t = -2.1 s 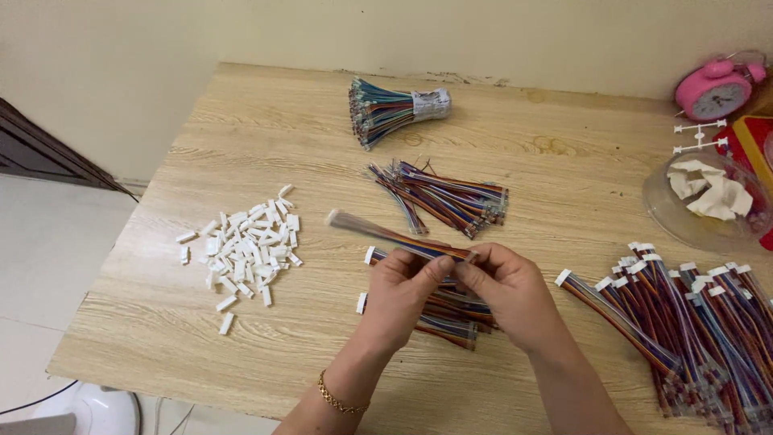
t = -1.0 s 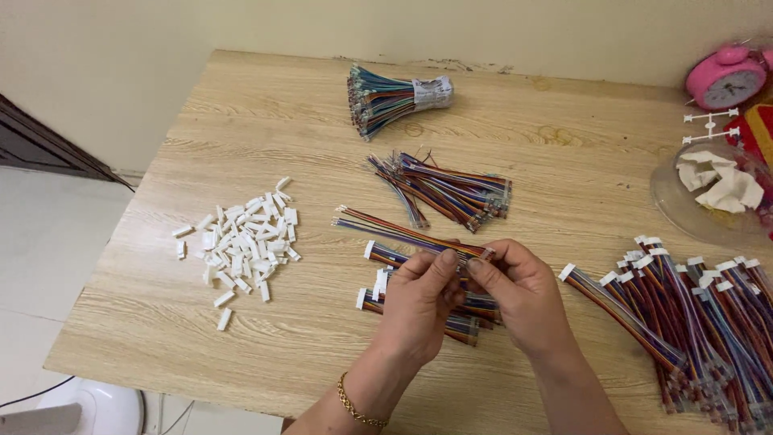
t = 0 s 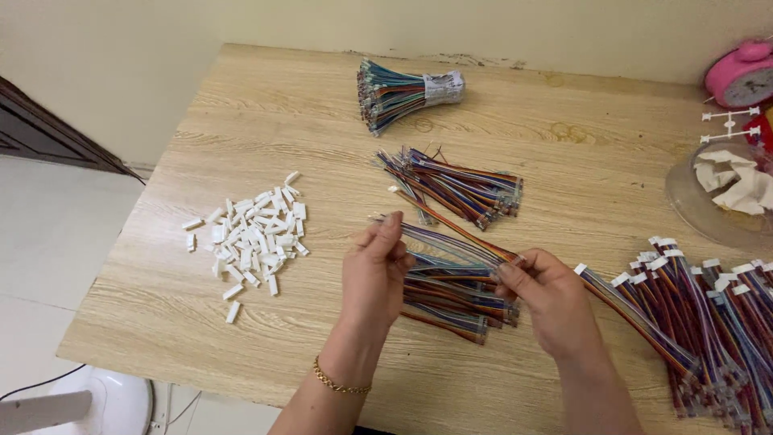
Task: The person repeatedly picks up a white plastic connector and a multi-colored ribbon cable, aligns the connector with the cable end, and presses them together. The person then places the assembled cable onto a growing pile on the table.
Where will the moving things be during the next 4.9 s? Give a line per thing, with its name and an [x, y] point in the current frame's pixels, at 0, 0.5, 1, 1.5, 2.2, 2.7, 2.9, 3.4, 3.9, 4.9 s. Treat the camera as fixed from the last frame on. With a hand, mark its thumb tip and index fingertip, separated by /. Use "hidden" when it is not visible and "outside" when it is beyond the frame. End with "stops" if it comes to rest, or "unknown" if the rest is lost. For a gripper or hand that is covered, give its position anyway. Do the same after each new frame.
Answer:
multi-colored ribbon cable: [449, 240] [467, 261] [469, 262] [472, 267] [475, 280] [483, 281] [478, 295] [476, 298] [481, 297] [482, 294]
left hand: [390, 220]/[397, 224] [439, 246]/[435, 264] [452, 258]/[453, 267] [453, 260]/[458, 259] [450, 257]/[454, 259] [457, 259]/[454, 268] [451, 258]/[451, 269] [456, 259]/[446, 265] [452, 255]/[462, 258] [443, 256]/[455, 257]
right hand: [507, 270]/[506, 272] [471, 258]/[463, 245] [462, 270]/[452, 262] [466, 268]/[461, 265] [467, 269]/[460, 271] [466, 274]/[474, 270] [466, 276]/[463, 280] [465, 273]/[462, 276] [467, 274]/[464, 278] [462, 274]/[453, 272]

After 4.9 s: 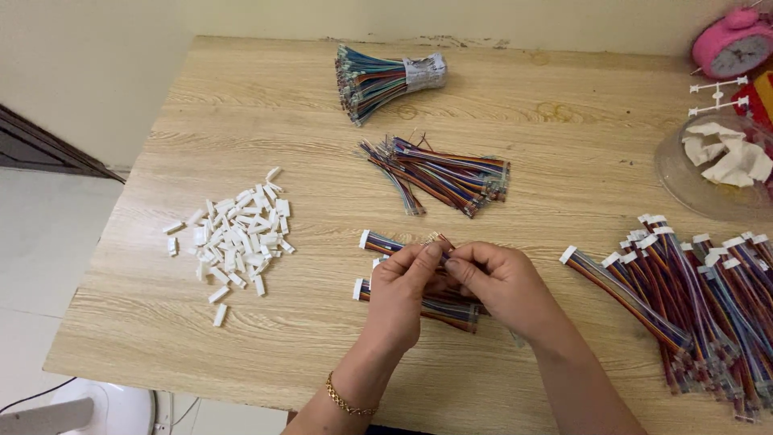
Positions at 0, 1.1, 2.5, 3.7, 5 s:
multi-colored ribbon cable: [473, 284] [437, 223] [418, 233] [423, 232] [428, 235]
left hand: [432, 247]/[445, 248] [409, 240]/[433, 243] [441, 243]/[448, 256] [437, 240]/[444, 251] [437, 237]/[445, 248]
right hand: [452, 265]/[444, 263] [484, 251]/[475, 238] [484, 252]/[481, 248] [490, 255]/[488, 249] [493, 255]/[492, 252]

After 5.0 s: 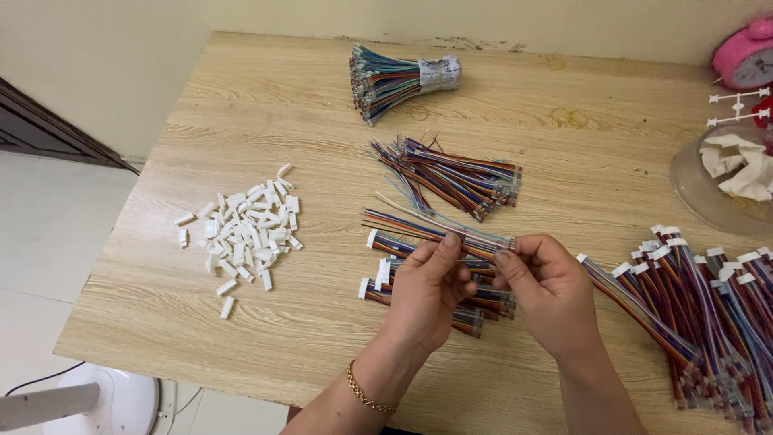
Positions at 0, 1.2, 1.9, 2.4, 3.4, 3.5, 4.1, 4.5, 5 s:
multi-colored ribbon cable: [440, 233] [463, 255] [482, 257] [486, 262] [481, 259] [482, 259] [493, 260] [492, 259] [481, 260]
left hand: [449, 236]/[456, 247] [433, 231]/[440, 240] [434, 237]/[450, 240] [437, 243]/[446, 249] [435, 243]/[441, 245] [434, 242]/[441, 245] [325, 229]/[324, 221] [292, 245]/[296, 240] [396, 243]/[404, 234]
right hand: [505, 256]/[504, 253] [463, 250]/[459, 233] [457, 251]/[455, 253] [459, 256]/[455, 257] [452, 253]/[451, 255] [452, 255]/[451, 258] [461, 255]/[459, 260] [460, 254]/[457, 259] [446, 253]/[444, 259]

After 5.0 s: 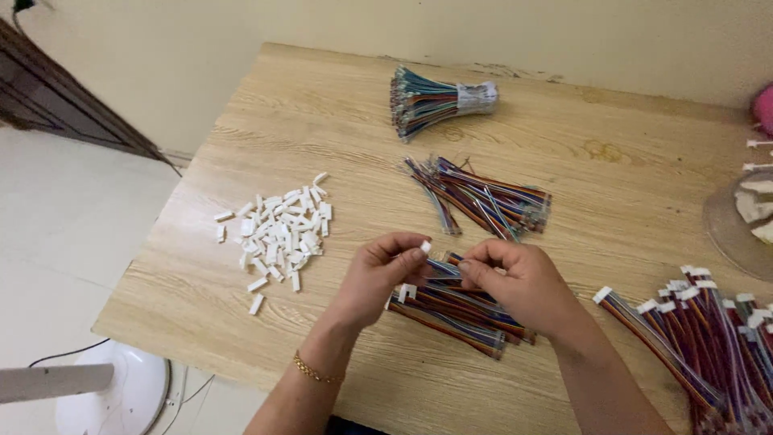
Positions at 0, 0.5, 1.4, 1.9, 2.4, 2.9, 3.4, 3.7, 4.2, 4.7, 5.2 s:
multi-colored ribbon cable: [501, 275] [497, 277] [513, 281] [518, 283] [519, 282] stops
white plastic connector: [425, 248] [441, 270] [437, 256] [440, 259] [440, 259] [439, 259] [439, 258] [440, 258] stops
left hand: [417, 253]/[426, 245] [436, 269]/[443, 258] [428, 255]/[437, 239] [432, 259]/[443, 242] [430, 257]/[443, 242] [432, 259]/[442, 242] [433, 259]/[443, 244] [436, 261]/[444, 243] stops
right hand: [467, 266]/[464, 272] [460, 268]/[454, 269] [463, 274]/[465, 279] [464, 276]/[471, 282] [464, 277]/[472, 281] [467, 278]/[472, 281] [467, 278]/[475, 278] [470, 278]/[474, 280] [470, 280]/[476, 280] [469, 278]/[472, 277] [472, 281]/[477, 286]

